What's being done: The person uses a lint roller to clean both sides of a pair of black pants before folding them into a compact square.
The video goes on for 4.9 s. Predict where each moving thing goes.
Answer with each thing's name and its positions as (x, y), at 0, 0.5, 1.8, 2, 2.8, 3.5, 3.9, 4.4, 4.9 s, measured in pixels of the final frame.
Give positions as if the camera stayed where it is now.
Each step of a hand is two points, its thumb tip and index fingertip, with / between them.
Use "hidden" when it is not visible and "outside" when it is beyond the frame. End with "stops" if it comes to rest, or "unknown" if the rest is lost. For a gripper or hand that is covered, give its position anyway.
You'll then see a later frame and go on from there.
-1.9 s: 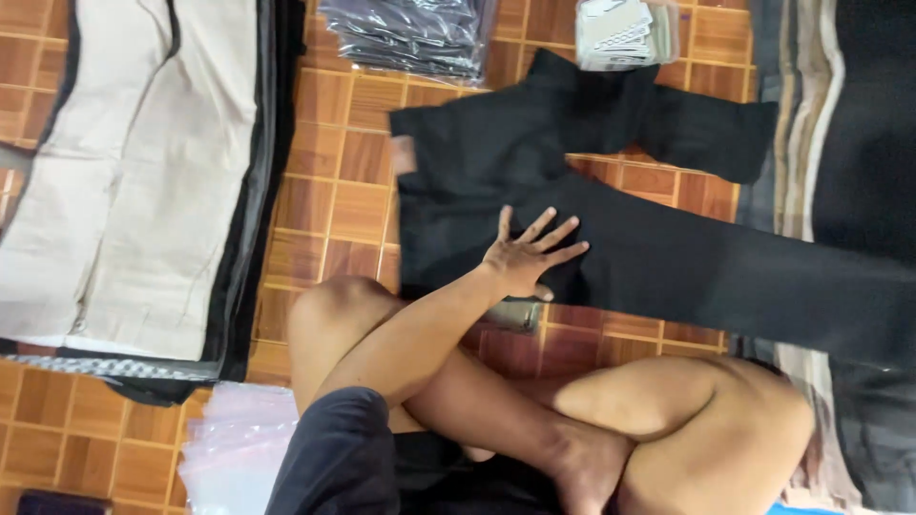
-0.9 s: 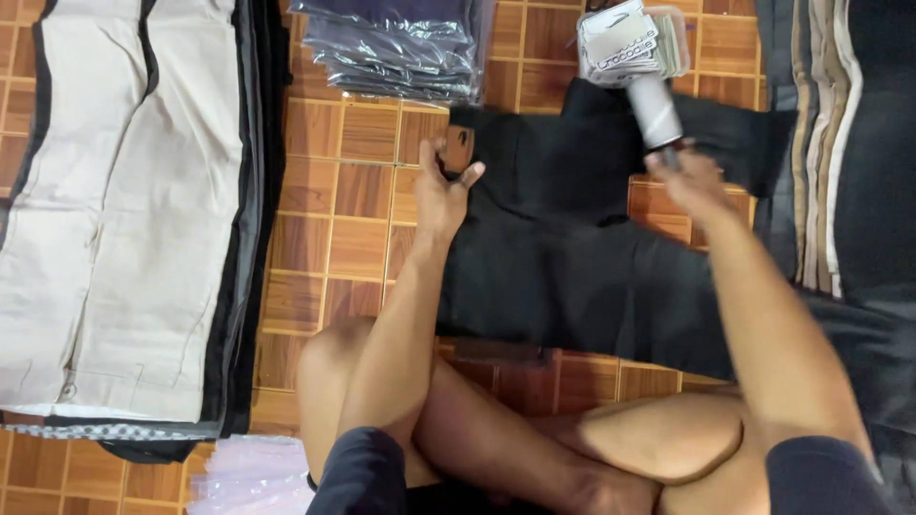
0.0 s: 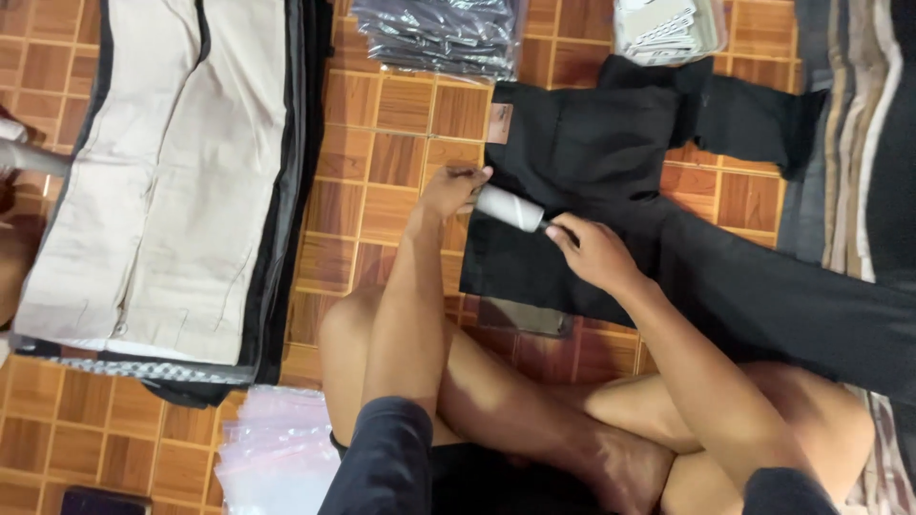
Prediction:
white lint roller: (518, 213) (512, 219) (503, 237) (502, 237) (492, 298) (525, 242) (520, 252) (524, 289) (539, 290)
left hand: (491, 177)/(486, 181) (478, 180)/(476, 182) (437, 137)/(478, 175) (435, 136)/(478, 176) (467, 145)/(478, 178) (475, 183)/(466, 182) stops
right hand: (552, 236)/(552, 240) (544, 241)/(545, 248) (533, 251)/(535, 261) (534, 253)/(533, 262) (522, 290)/(520, 289) (564, 257)/(563, 265) (553, 264)/(554, 269) (564, 287)/(564, 296) (582, 286)/(579, 289)

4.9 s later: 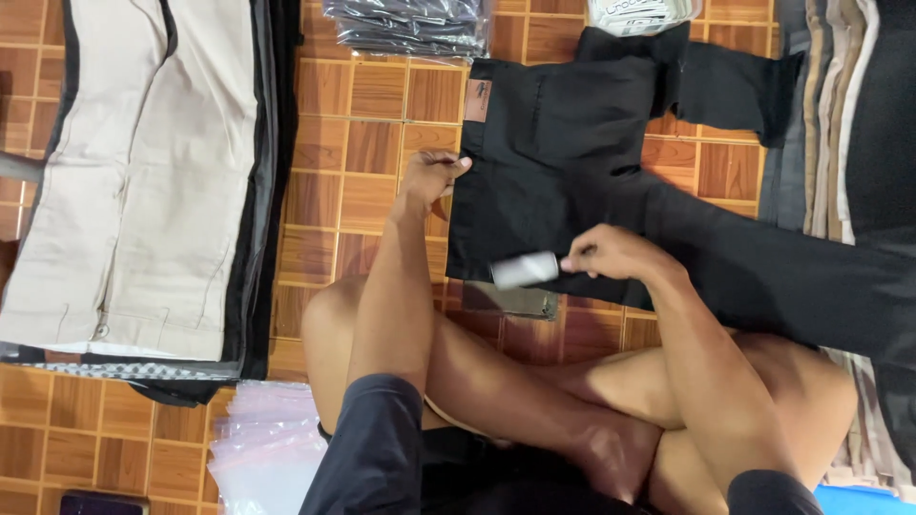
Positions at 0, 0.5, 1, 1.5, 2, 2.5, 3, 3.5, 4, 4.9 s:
black pants: (618, 189) (621, 188) (619, 193) (621, 190) (616, 182) (618, 188) (614, 183) (614, 178) (615, 187) (581, 178)
white lint roller: (532, 269) (537, 212) (524, 233) (521, 239) (544, 194) (512, 268) (551, 204) (554, 192) (530, 230) (626, 210)
left hand: (466, 164)/(461, 164) (466, 163)/(461, 164) (466, 163)/(461, 165) (466, 165)/(462, 165) (467, 163)/(461, 164) (464, 163)/(460, 165) (464, 165)/(458, 167) (461, 165)/(457, 167) (462, 165)/(458, 166) (422, 170)/(411, 168)
right hand: (576, 263)/(573, 266) (571, 241)/(572, 244) (555, 244)/(559, 249) (563, 240)/(558, 253) (577, 218)/(579, 222) (551, 258)/(553, 263) (591, 218)/(592, 228) (593, 224)/(587, 227) (575, 240)/(573, 244) (674, 222)/(670, 221)

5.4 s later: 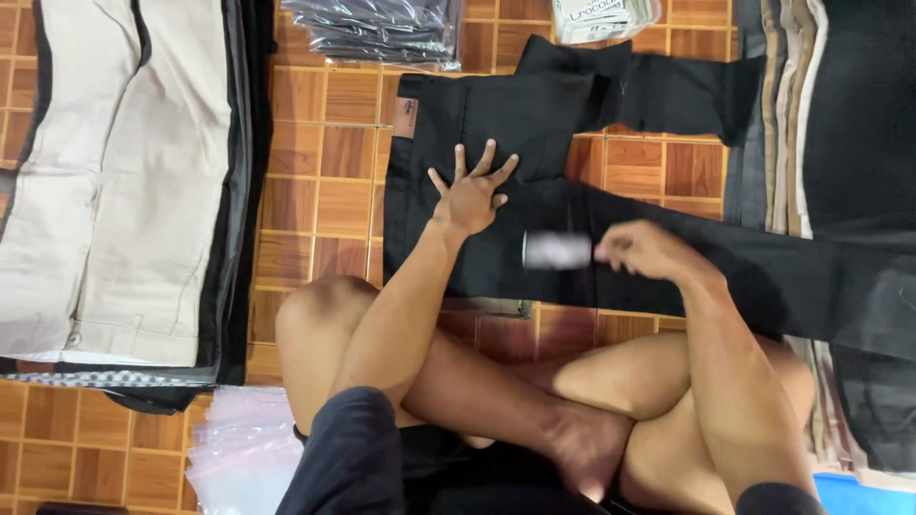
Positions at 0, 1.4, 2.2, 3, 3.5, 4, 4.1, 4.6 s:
black pants: (544, 197) (472, 241) (469, 210) (488, 238) stops
white lint roller: (565, 252) (627, 136) (612, 139) (532, 178) (607, 124) (678, 129) (622, 133) (717, 142)
left hand: (500, 194)/(512, 158) (502, 176)/(512, 153) (449, 129)/(457, 84) (509, 202)/(473, 153) stops
right hand: (606, 252)/(605, 257) (635, 171)/(624, 175) (628, 170)/(630, 169) (559, 206)/(560, 198) (611, 172)/(606, 167) (662, 171)/(654, 168) (620, 181)/(614, 180) (692, 175)/(689, 175)

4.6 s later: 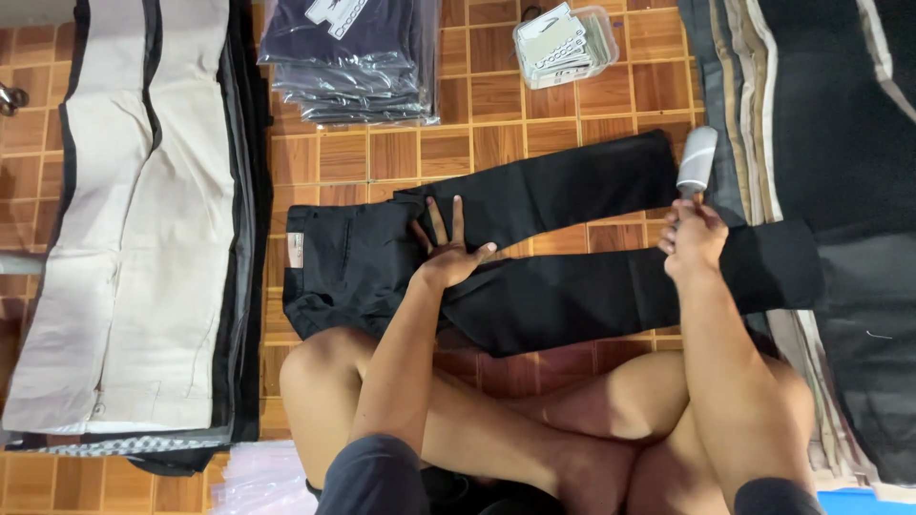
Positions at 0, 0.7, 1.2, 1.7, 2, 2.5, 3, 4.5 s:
white lint roller: (696, 169) (675, 172) (676, 186) (550, 179) (641, 152) (639, 157) (531, 202) (704, 128)
right hand: (677, 202)/(673, 201) (672, 206)/(660, 209) (682, 220)/(672, 223) (576, 216)/(569, 216) (634, 190)/(625, 190) (637, 198)/(625, 193) (561, 235)/(558, 241) (691, 173)/(695, 174)

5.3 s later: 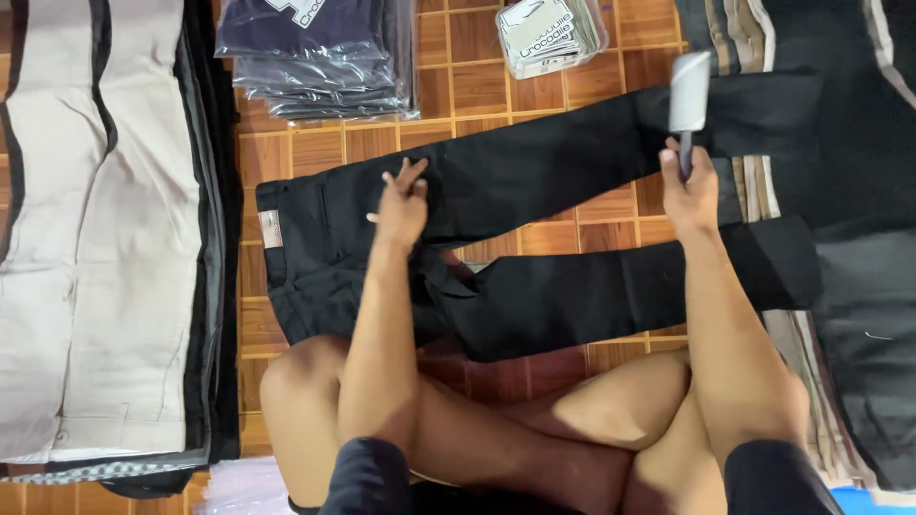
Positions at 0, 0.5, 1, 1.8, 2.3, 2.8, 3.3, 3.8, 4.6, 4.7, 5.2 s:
white lint roller: (688, 104) (581, 147) (648, 148) (689, 139) (525, 177) (661, 113) (605, 133) (477, 175) (489, 162) (560, 130) (473, 200)
left hand: (422, 185)/(428, 163) (453, 262)/(434, 204) (451, 274)/(428, 201) (454, 273)/(430, 199) (458, 271)/(431, 198) stops
right hand: (665, 153)/(668, 151) (599, 203)/(590, 199) (668, 180)/(637, 191) (685, 170)/(667, 184) (560, 204)/(562, 205) (665, 155)/(661, 169) (615, 165)/(601, 178) (512, 203)/(505, 209) (521, 191)/(514, 198) (574, 164)/(565, 174) (514, 220)/(509, 225)

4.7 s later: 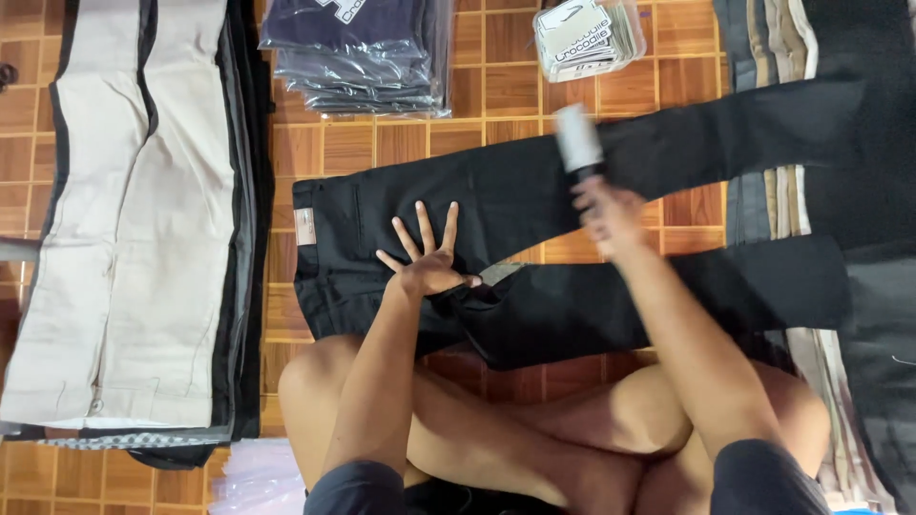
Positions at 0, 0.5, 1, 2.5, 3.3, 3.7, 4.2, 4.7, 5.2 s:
black pants: (482, 255) (481, 253) (484, 256) (472, 258) (480, 282) (483, 285) (489, 285) (494, 285) (552, 258)
white lint roller: (580, 147) (489, 212) (686, 152) (559, 215) (692, 167) (570, 194) (718, 156) (712, 134) hidden
left hand: (471, 281)/(451, 209) (475, 282)/(453, 209) (478, 280)/(454, 207) (538, 235)/(526, 198) (523, 239)/(512, 201) (522, 238)/(513, 201) (523, 238)/(512, 201) (526, 241)/(513, 199) (558, 248)/(540, 190)
right hand: (592, 182)/(582, 191) (529, 234)/(524, 239) (687, 184)/(668, 189) (581, 243)/(609, 201) (684, 202)/(677, 209) (597, 219)/(590, 226) (726, 185)/(706, 195) (695, 176)/(716, 179) outside

